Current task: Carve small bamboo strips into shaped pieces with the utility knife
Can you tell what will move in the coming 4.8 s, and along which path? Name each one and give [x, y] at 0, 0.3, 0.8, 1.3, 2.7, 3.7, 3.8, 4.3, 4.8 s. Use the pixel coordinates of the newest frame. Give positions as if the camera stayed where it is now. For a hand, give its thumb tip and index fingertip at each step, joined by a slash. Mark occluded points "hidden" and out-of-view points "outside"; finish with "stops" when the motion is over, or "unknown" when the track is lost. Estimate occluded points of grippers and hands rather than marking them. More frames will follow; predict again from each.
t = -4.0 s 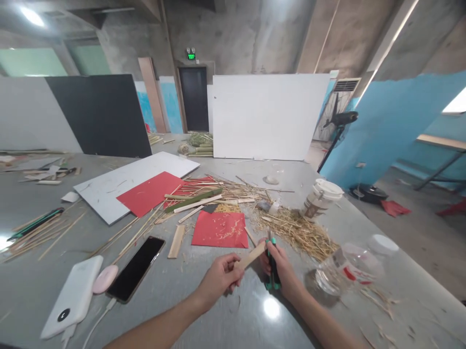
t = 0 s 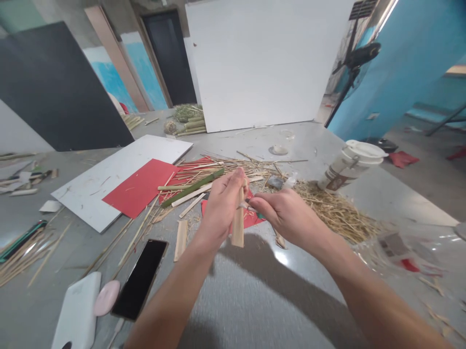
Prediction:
carved flat bamboo piece: [239, 212] [241, 213] [242, 211] [213, 193] [240, 205] [218, 194] [218, 196] [232, 203] [241, 207]
black and green utility knife: [258, 207] [261, 207] [262, 209] [264, 213] [257, 210] [244, 252] [250, 231] [249, 222] [259, 208]
left hand: [243, 162]/[245, 191] [243, 164]/[243, 192] [242, 165]/[244, 194] [207, 146]/[211, 173] [240, 157]/[239, 184] [217, 146]/[223, 176] [219, 147]/[223, 176] [230, 149]/[236, 182] [233, 151]/[246, 187]
right hand: [247, 198]/[263, 220] [247, 199]/[266, 219] [247, 198]/[274, 213] [246, 207]/[269, 222] [244, 203]/[263, 219] [229, 245]/[252, 247] [234, 231]/[254, 239] [233, 228]/[252, 234] [252, 199]/[262, 215]

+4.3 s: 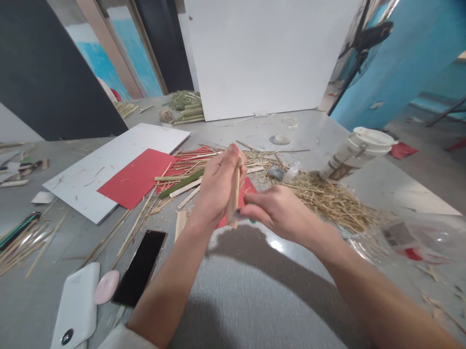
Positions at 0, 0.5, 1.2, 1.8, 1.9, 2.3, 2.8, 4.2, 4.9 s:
carved flat bamboo piece: [234, 192] [244, 197] [240, 187] [233, 188] [240, 192] [233, 187] [234, 192] [237, 189] [200, 177]
black and green utility knife: [251, 212] [263, 197] [265, 222] [271, 205] [265, 207] [271, 233] [258, 204] [263, 206] [255, 206]
left hand: [233, 131]/[238, 170] [236, 134]/[249, 175] [226, 139]/[242, 175] [212, 132]/[230, 167] [219, 132]/[236, 169] [209, 135]/[223, 166] [240, 140]/[234, 169] [223, 146]/[227, 175] [190, 126]/[195, 157]
right hand: [235, 219]/[253, 225] [257, 188]/[265, 205] [247, 219]/[263, 227] [254, 198]/[270, 213] [250, 200]/[266, 214] [248, 232]/[273, 238] [246, 196]/[260, 206] [248, 200]/[276, 217] [239, 201]/[261, 212]

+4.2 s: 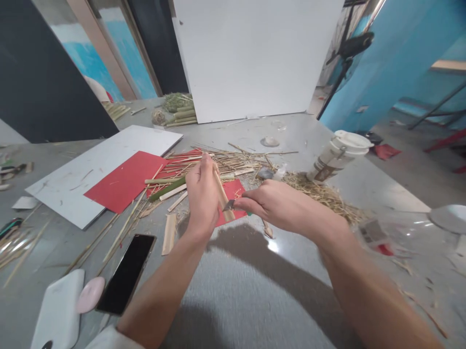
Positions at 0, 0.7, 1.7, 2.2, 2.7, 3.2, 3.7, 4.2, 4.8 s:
carved flat bamboo piece: [221, 191] [184, 179] [179, 178] [219, 197] [202, 186] [224, 186] [235, 208] [212, 211] [219, 216]
black and green utility knife: [247, 207] [240, 207] [240, 205] [238, 196] [230, 216] [250, 204] [253, 222] [247, 202] [239, 202]
left hand: [206, 149]/[212, 177] [173, 129]/[180, 160] [162, 120]/[175, 157] [220, 140]/[227, 178] [195, 127]/[206, 164] [227, 147]/[220, 168] [204, 160]/[234, 183] [210, 143]/[202, 185] [241, 158]/[211, 187]
right hand: [232, 201]/[260, 217] [223, 202]/[247, 213] [222, 206]/[235, 216] [226, 186]/[244, 204] [212, 223]/[238, 227] [229, 213]/[246, 215] [237, 232]/[241, 231] [220, 214]/[240, 217] [225, 195]/[246, 209]

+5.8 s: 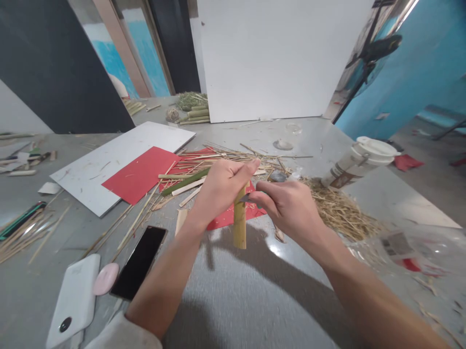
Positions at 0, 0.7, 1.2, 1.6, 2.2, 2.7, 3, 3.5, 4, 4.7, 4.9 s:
carved flat bamboo piece: [240, 212] [238, 208] [239, 206] [196, 181] [235, 208] [211, 188] [223, 199] [222, 197] [238, 215] [204, 180] [210, 192]
black and green utility knife: [259, 203] [256, 202] [259, 202] [248, 226] [258, 203] [238, 237] [253, 212] [242, 222] [258, 200] [249, 225] [265, 195]
left hand: [264, 158]/[230, 182] [259, 155]/[227, 180] [256, 154]/[226, 179] [199, 129]/[185, 164] [255, 155]/[224, 177] [217, 141]/[195, 167] [238, 149]/[210, 172] [240, 148]/[212, 172] [264, 164]/[237, 189] [210, 139]/[196, 165] [216, 142]/[194, 168]
right hand: [247, 195]/[266, 207] [245, 193]/[259, 209] [246, 191]/[260, 209] [229, 223]/[257, 231] [247, 190]/[261, 211] [222, 237]/[247, 239] [239, 206]/[258, 218] [227, 223]/[249, 230] [247, 191]/[264, 208] [237, 218]/[257, 226] [249, 187]/[256, 205]

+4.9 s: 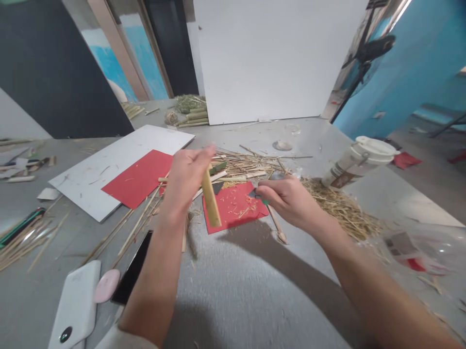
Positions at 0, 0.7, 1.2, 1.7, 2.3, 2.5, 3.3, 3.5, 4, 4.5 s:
carved flat bamboo piece: [210, 195] [239, 212] [241, 211] [213, 197] [242, 225] [241, 226] [240, 215] [239, 215] [242, 229] [243, 217]
black and green utility knife: [265, 197] [257, 203] [257, 202] [260, 209] [263, 214] [262, 214] [261, 211] [260, 211] [262, 220] [264, 213]
left hand: [215, 144]/[193, 171] [255, 158]/[226, 181] [253, 156]/[226, 180] [221, 145]/[197, 173] [261, 156]/[229, 191] [253, 154]/[228, 193] [249, 153]/[227, 188] [248, 156]/[230, 190] [268, 165]/[234, 194] [264, 158]/[233, 191]
right hand: [250, 189]/[257, 206] [245, 193]/[254, 210] [244, 192]/[257, 211] [245, 199]/[253, 210] [250, 201]/[261, 222] [248, 200]/[265, 222] [245, 200]/[262, 221] [244, 200]/[263, 221] [248, 206]/[265, 223] [248, 205]/[271, 223]

